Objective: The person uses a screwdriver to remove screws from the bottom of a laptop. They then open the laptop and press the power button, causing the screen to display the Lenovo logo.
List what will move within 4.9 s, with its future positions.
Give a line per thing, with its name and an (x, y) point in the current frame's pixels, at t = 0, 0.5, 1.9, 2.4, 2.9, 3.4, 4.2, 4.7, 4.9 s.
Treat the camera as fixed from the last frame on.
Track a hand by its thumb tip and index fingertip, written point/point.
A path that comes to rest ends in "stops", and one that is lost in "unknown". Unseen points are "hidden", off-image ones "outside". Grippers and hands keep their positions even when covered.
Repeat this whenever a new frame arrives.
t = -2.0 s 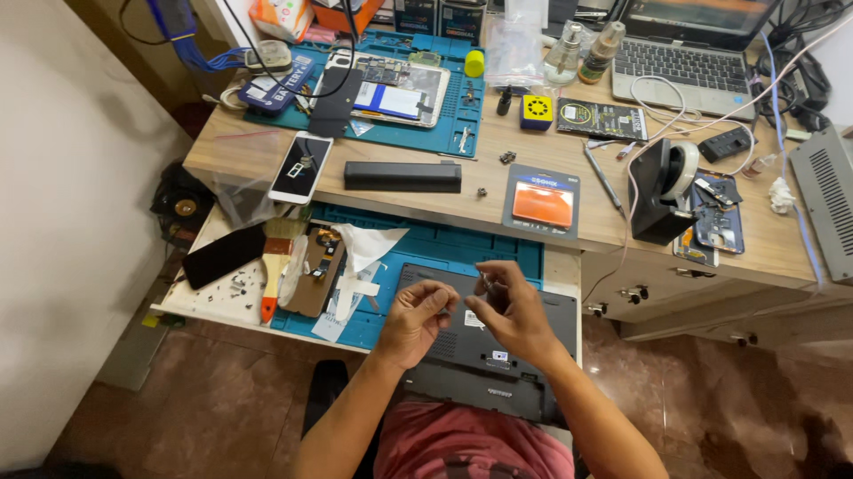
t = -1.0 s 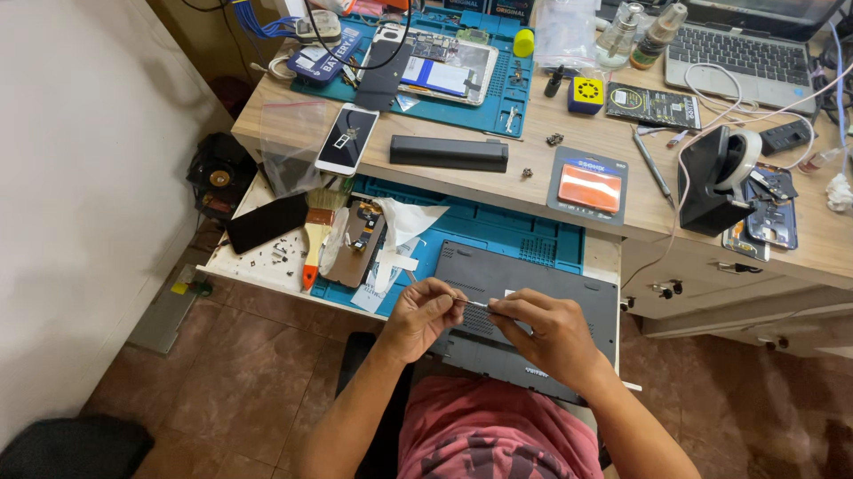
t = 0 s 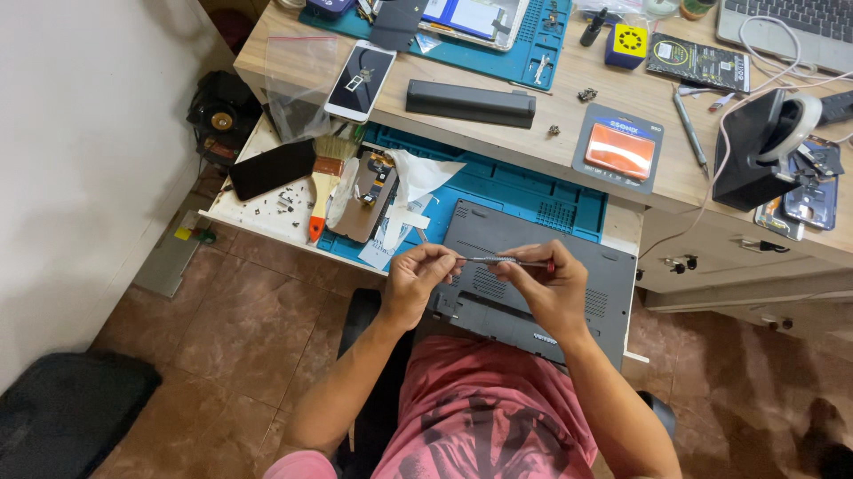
small red-capped screwdriver: (509, 261) (514, 257) (447, 307) hidden hidden hidden (462, 245) (523, 205) (530, 197)
left hand: (452, 256)/(455, 257) (429, 243)/(456, 250) (421, 318)/(438, 320) (422, 321)/(438, 322) (424, 322)/(439, 321) (425, 326)/(439, 321) (423, 319)/(440, 320) (426, 310)/(426, 300) (426, 299)/(413, 277)
right hand: (501, 265)/(517, 261) (510, 262)/(525, 256) (438, 315)/(439, 308) (424, 314)/(423, 317) (420, 321)/(417, 305) (420, 312)/(424, 304) (464, 254)/(458, 252) (549, 222)/(554, 204) (626, 289)/(643, 284)

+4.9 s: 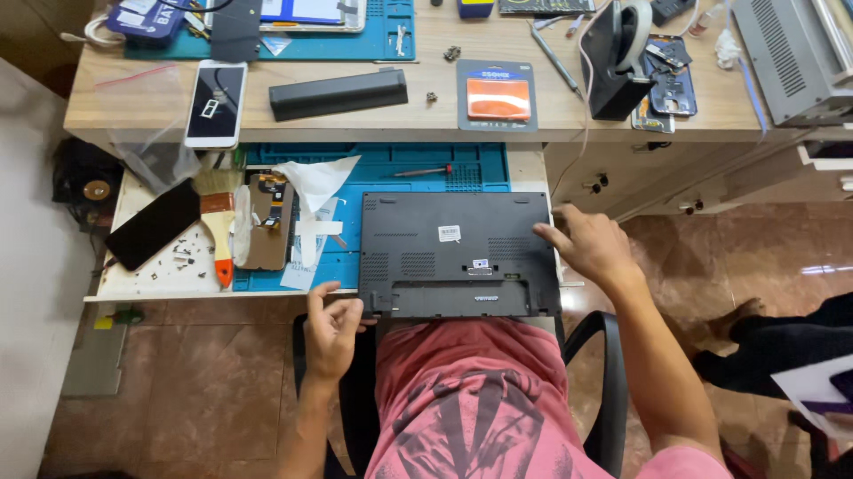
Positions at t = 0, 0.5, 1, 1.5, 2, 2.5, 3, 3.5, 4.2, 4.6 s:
black ThinkPad laptop: (458, 254) (461, 256) (428, 242) (372, 237) (380, 237) (391, 224) (454, 251) (468, 258) stops
left hand: (355, 304)/(337, 287) (388, 251)/(357, 244) (332, 252)/(325, 216) (270, 272)/(255, 234) (286, 274)/(259, 227) (289, 244)/(275, 206) (313, 277)/(339, 226) (319, 250)/(362, 269) (438, 287)/(437, 274) (482, 275)/(484, 285)
right hand: (536, 227)/(552, 217) (545, 267)/(550, 236) (536, 244)/(533, 211) (485, 220)/(473, 190) (481, 226)/(481, 198) (487, 212)/(486, 183) (604, 252)/(536, 226) (559, 280)/(558, 233) (568, 281)/(557, 241) (560, 282)/(558, 244)

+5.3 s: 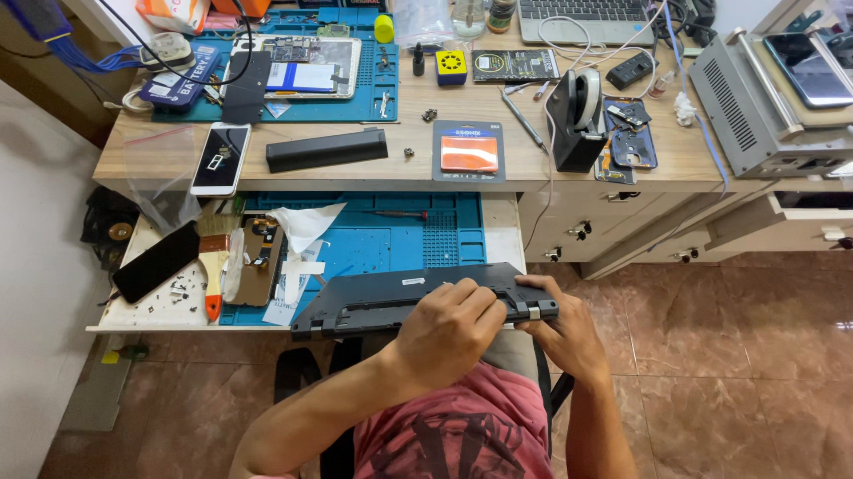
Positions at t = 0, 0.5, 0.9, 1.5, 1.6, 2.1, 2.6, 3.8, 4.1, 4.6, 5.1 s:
black ThinkPad laptop: (420, 298) (431, 296) (415, 307) (415, 304) (416, 304) (416, 307) (414, 321) (420, 341) (420, 330) (422, 293) (420, 296)
left hand: (491, 310)/(489, 321) (419, 312)/(417, 321) (358, 346)/(341, 316) (358, 337)/(346, 319) (371, 341)/(355, 318) (394, 334)/(390, 311) (384, 338)/(392, 357) (301, 369)/(338, 347) (339, 375)/(338, 336) (342, 325)/(341, 293) (359, 345)/(330, 309)
right hand: (517, 322)/(519, 284) (524, 321)/(523, 279) (519, 322)/(514, 305) (513, 315)/(513, 299) (513, 316)/(513, 300) (514, 322)/(513, 304) (500, 355)/(498, 335) (475, 371)/(441, 354) (466, 365)/(438, 347) (453, 331)/(438, 309) (439, 347)/(436, 314)

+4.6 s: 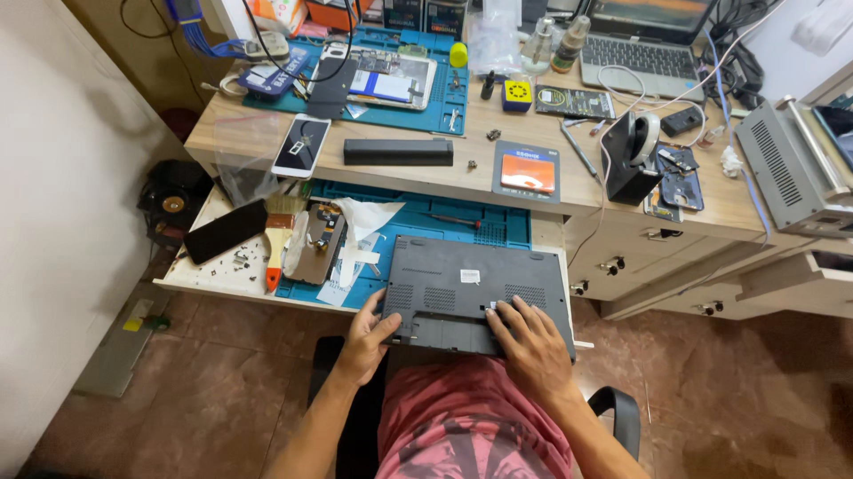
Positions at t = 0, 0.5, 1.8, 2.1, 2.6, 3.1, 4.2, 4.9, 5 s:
black ThinkPad laptop: (476, 295) (473, 298) (465, 303) (454, 299) (461, 299) (470, 292) (476, 304) stops
long black laptop battery: (399, 152) (399, 152) (392, 153) (390, 154) (396, 147) (462, 308) (466, 350) (475, 342) (475, 342)
left hand: (398, 314)/(396, 286) (412, 335)/(383, 299) (411, 356)/(376, 303) (409, 354)/(375, 303) (409, 354)/(377, 302) (422, 363)/(390, 308) (435, 372)/(415, 330) (432, 355)/(414, 321) (435, 360)/(410, 312)
right hand: (502, 335)/(490, 312) (485, 349)/(487, 317) (398, 168)/(400, 139) (392, 169)/(391, 141) (404, 166)/(405, 136) (481, 346)/(464, 282) (476, 371)/(468, 347) (519, 366)/(539, 340) (523, 366)/(557, 328)

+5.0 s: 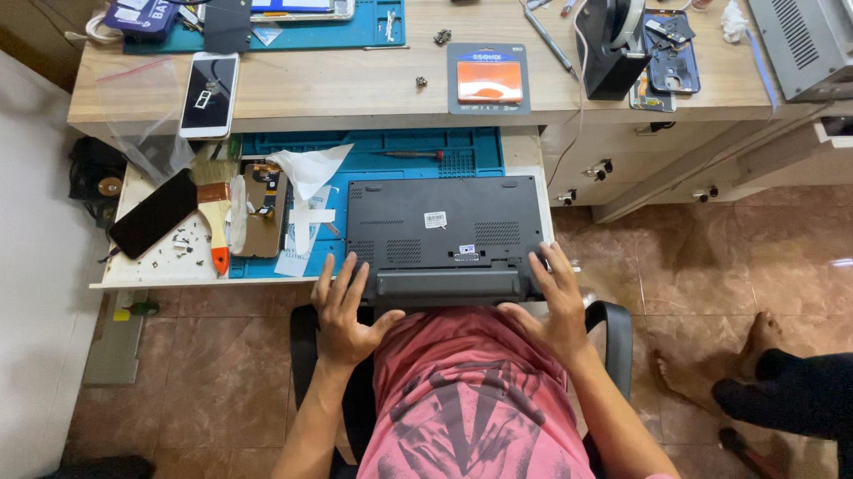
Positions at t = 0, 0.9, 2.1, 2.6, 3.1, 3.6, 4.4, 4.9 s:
black ThinkPad laptop: (445, 239) (441, 242) (449, 211) (448, 212) (435, 239) (433, 262) (431, 257) (428, 216)
long black laptop battery: (446, 286) (446, 286) (445, 267) hidden hidden hidden hidden hidden
left hand: (405, 312)/(368, 267) (366, 261)/(332, 223) (356, 210)/(331, 184) (350, 214)/(331, 206) (333, 257)/(328, 248) (378, 321)/(332, 267) (384, 337)/(326, 266) (382, 333)/(343, 277)
right hand: (500, 301)/(532, 256) (533, 242)/(551, 207) (533, 224)/(580, 168) (526, 211)/(570, 203) (520, 236)/(542, 242) (507, 308)/(512, 272) (448, 321)/(447, 308) (441, 71)/(451, 66)

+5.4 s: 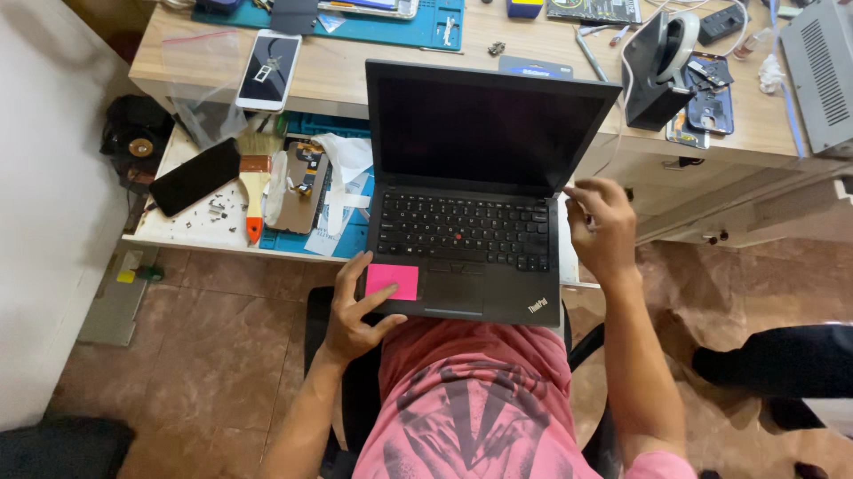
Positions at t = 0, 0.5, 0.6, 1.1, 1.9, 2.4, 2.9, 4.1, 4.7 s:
left hand: (409, 316)/(397, 286) (416, 316)/(388, 272) (416, 315)/(388, 272) (415, 317)/(362, 261) (415, 320)/(371, 263) (415, 319)/(372, 262) (415, 319)/(369, 261) (409, 317)/(350, 257) (410, 319)/(361, 261)
right hand: (569, 198)/(566, 192) (566, 229)/(550, 215) (568, 231)/(551, 216) (581, 231)/(571, 211) (570, 233)/(558, 217) (569, 235)/(558, 218) (569, 230)/(558, 210) stops

